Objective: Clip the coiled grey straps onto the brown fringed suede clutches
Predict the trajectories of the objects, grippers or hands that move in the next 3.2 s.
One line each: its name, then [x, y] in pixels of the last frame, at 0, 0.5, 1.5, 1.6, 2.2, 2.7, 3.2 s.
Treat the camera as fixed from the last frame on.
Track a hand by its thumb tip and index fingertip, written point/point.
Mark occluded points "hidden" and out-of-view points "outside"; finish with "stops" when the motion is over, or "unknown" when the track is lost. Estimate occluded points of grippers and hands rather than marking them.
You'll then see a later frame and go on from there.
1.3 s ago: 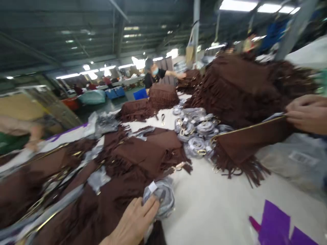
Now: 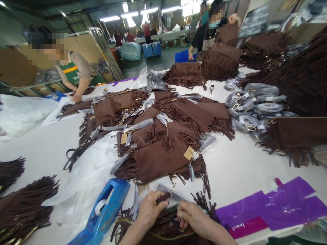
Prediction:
brown fringed suede clutch: [165, 226] [168, 230] [172, 238] [173, 238] [170, 237] stops
coiled grey strap: [156, 199] [152, 206] [149, 214] stops
left hand: [164, 202]/[165, 200] [164, 206]/[169, 200] [167, 214]/[173, 215] [169, 213]/[172, 219] [173, 206]/[172, 212] [180, 205]/[179, 211] [176, 205]/[177, 208]
right hand: [180, 216]/[179, 219] [177, 213]/[177, 218] [177, 214]/[178, 222] [177, 215]/[177, 223] [189, 224]/[179, 224] [199, 206]/[200, 216] [181, 202]/[180, 203]

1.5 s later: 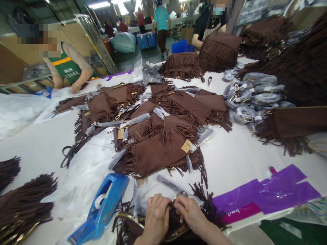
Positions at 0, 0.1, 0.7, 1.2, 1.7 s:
left hand: [166, 205]/[172, 205] [168, 203]/[171, 209] [172, 197]/[171, 203] [178, 195]/[177, 201] [175, 196]/[176, 199]
right hand: [176, 204]/[176, 211] [175, 205]/[176, 212] [187, 213]/[178, 213] [197, 196]/[198, 205] [179, 193]/[178, 194]

